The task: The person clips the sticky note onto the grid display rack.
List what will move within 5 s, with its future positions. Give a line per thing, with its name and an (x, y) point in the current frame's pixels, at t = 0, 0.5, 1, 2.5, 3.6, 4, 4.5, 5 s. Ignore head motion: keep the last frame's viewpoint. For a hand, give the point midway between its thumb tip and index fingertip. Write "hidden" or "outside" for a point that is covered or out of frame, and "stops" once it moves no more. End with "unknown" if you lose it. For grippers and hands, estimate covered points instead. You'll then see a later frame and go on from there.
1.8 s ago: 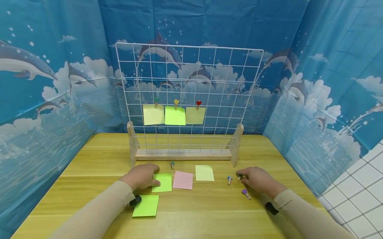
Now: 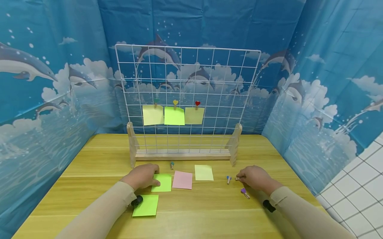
green sticky note: (162, 183) (162, 183) (162, 184) (167, 172) (187, 158) (194, 151) (203, 143) (210, 133)
dark green heart clip: (238, 179) (238, 179) (239, 179) (242, 177) (241, 169) (239, 164) (239, 154) (239, 143)
left hand: (165, 181) (165, 181) (165, 180) (171, 165) (191, 152) (198, 145) (206, 134) (213, 123)
right hand: (244, 180) (244, 180) (246, 181) (248, 176) (246, 168) (247, 163) (247, 152) (247, 142)

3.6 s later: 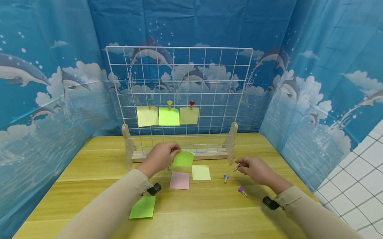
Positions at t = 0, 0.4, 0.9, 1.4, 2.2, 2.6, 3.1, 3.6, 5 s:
green sticky note: (183, 159) (190, 152) (198, 143) (205, 133) (211, 127) (212, 123) (213, 120) (212, 118) (210, 117)
dark green heart clip: (237, 168) (235, 162) (235, 152) (234, 142) (233, 134) (231, 129) (228, 123) (224, 117) (218, 107)
left hand: (186, 152) (193, 145) (201, 134) (208, 122) (212, 114) (212, 109) stops
right hand: (243, 167) (243, 162) (243, 150) (242, 141) (241, 132) (240, 129) (237, 123) (233, 117) (225, 107)

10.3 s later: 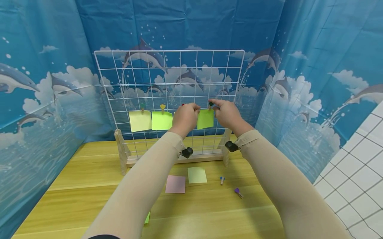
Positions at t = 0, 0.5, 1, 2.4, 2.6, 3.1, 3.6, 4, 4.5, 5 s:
left hand: (206, 109) (206, 109) (207, 109) (201, 123) (200, 128) (195, 135) (192, 143) (186, 148) (179, 154) (168, 161)
right hand: (217, 102) (217, 103) (217, 103) (222, 108) (223, 112) (224, 120) (223, 129) (223, 135) (221, 144) (219, 155)

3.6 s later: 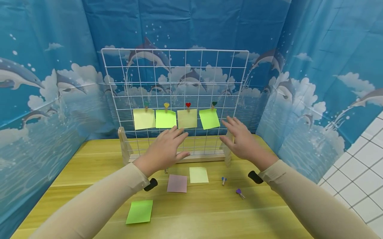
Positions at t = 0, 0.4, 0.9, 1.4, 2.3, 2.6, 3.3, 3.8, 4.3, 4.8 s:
left hand: (195, 143) (189, 148) (182, 153) (171, 160) (155, 177) (150, 184) (144, 201) (142, 205) stops
right hand: (226, 129) (226, 136) (224, 144) (222, 155) (222, 164) (222, 169) (223, 177) (225, 181) stops

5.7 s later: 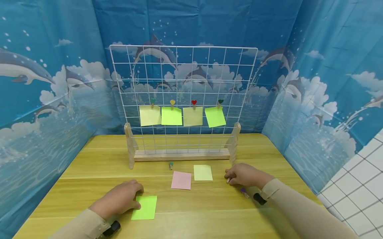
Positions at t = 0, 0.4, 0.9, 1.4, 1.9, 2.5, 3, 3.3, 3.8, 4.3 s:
green sticky note: (144, 207) (144, 207) (144, 208) (145, 207) (149, 202) (156, 195) (166, 188) (173, 180) (189, 163) (203, 149)
blue heart clip: (229, 181) (228, 180) (228, 179) (229, 177) (230, 173) (231, 171) (232, 168) (232, 166) (233, 162) (238, 154)
left hand: (148, 201) (147, 202) (146, 205) (148, 200) (152, 193) (160, 183) (168, 177) (174, 170) (189, 155) (203, 141)
right hand: (232, 181) (233, 183) (233, 182) (233, 180) (232, 176) (234, 174) (232, 169) (233, 167) (238, 159) (243, 151)

